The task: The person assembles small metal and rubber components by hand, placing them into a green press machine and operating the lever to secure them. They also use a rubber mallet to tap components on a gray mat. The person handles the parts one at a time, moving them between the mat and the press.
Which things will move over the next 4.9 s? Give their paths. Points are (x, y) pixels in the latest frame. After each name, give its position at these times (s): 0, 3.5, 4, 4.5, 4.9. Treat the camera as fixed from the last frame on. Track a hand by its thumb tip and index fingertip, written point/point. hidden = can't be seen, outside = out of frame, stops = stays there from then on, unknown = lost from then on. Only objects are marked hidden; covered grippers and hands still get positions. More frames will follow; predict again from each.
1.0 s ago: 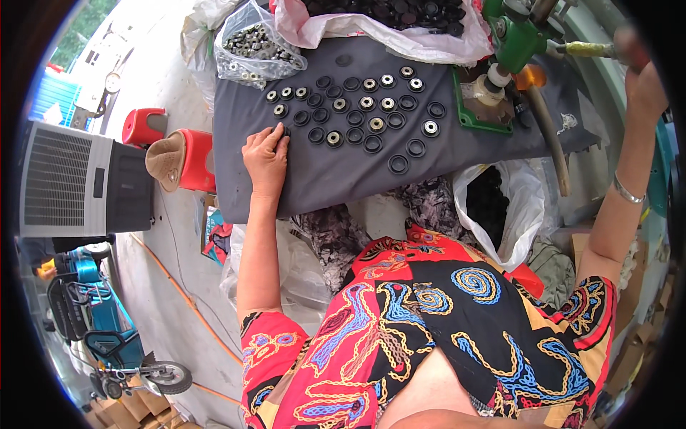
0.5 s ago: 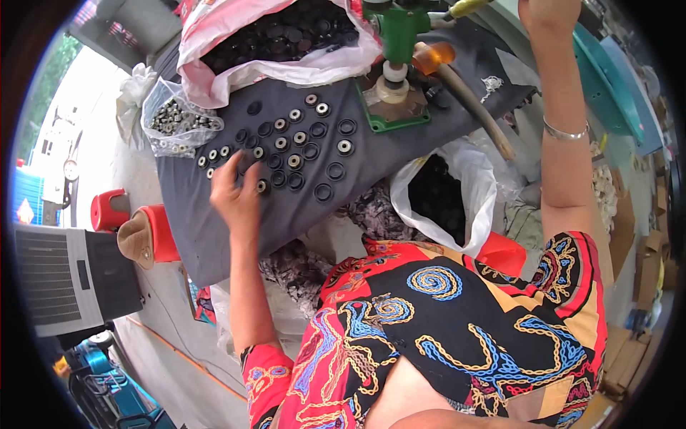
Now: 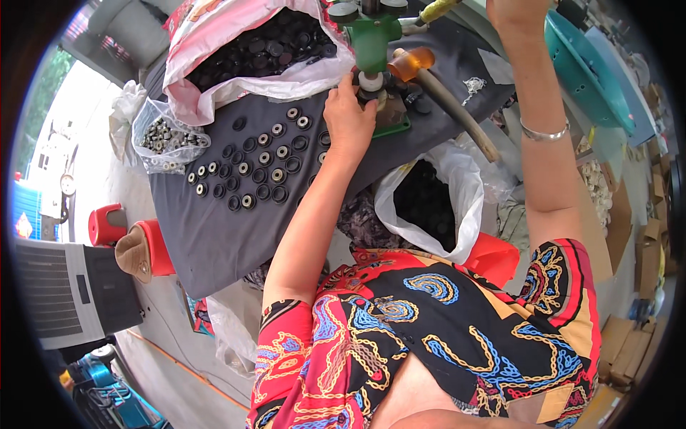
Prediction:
black ring with metal bearing: (202, 190) (212, 204) (250, 172) (307, 132) (352, 105)
left hand: (374, 102)/(353, 74) (213, 212)/(204, 201) (226, 199)/(219, 189) (215, 206)/(205, 198) (356, 118)/(336, 89)

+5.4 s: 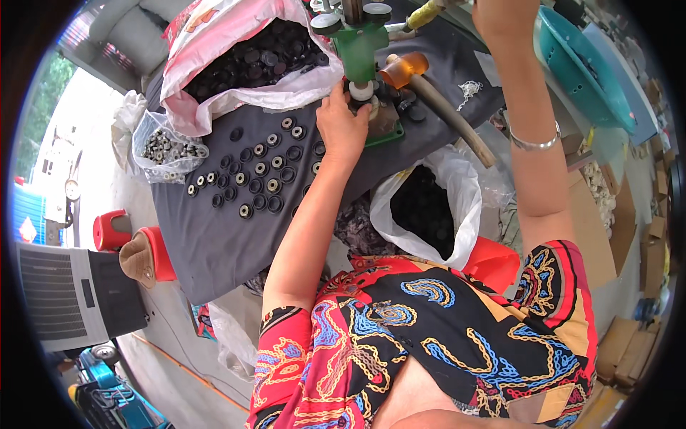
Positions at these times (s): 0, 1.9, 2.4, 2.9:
press lever with red grip: (426, 14) hidden (429, 5) (447, 17)
black ring with metal bearing: (192, 190) hidden (200, 221) (207, 211)
left hand: (367, 108)/(344, 80) (218, 197)/(209, 188) (201, 232)/(200, 233) (218, 209)/(211, 202)

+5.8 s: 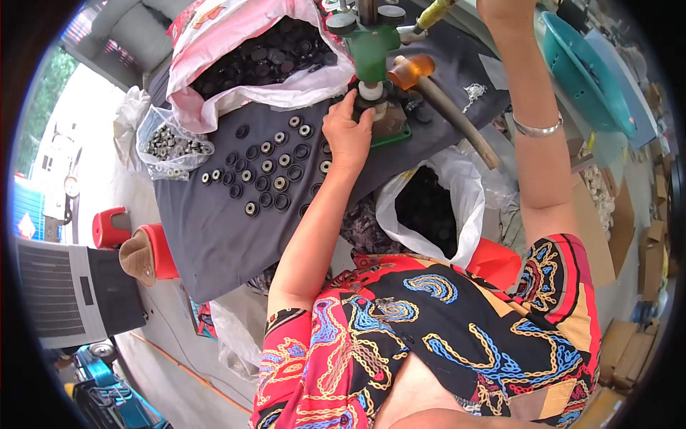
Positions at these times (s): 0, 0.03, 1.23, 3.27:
press lever with red grip: (433, 14) (434, 15) (445, 63) (443, 16)
left hand: (369, 114)/(353, 93) (370, 113)/(352, 91) (255, 156)/(252, 141) (258, 216)/(252, 202)
right hand: outside outside (510, 79)/(495, 74) outside

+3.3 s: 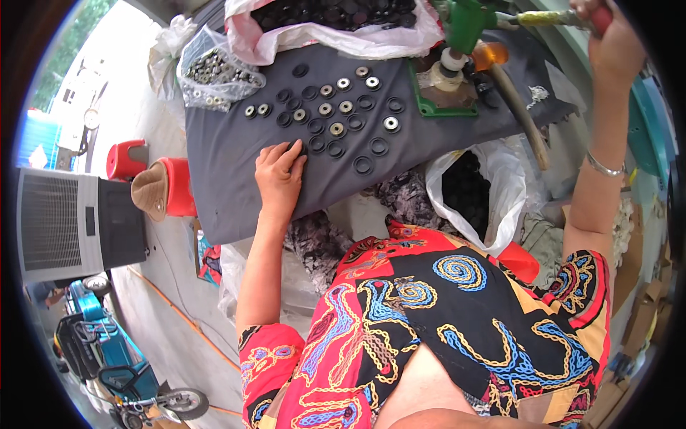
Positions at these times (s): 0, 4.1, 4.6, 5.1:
left hand: (301, 157)/(299, 142) (271, 111)/(264, 99) (271, 111)/(265, 98) (266, 107)/(259, 99)

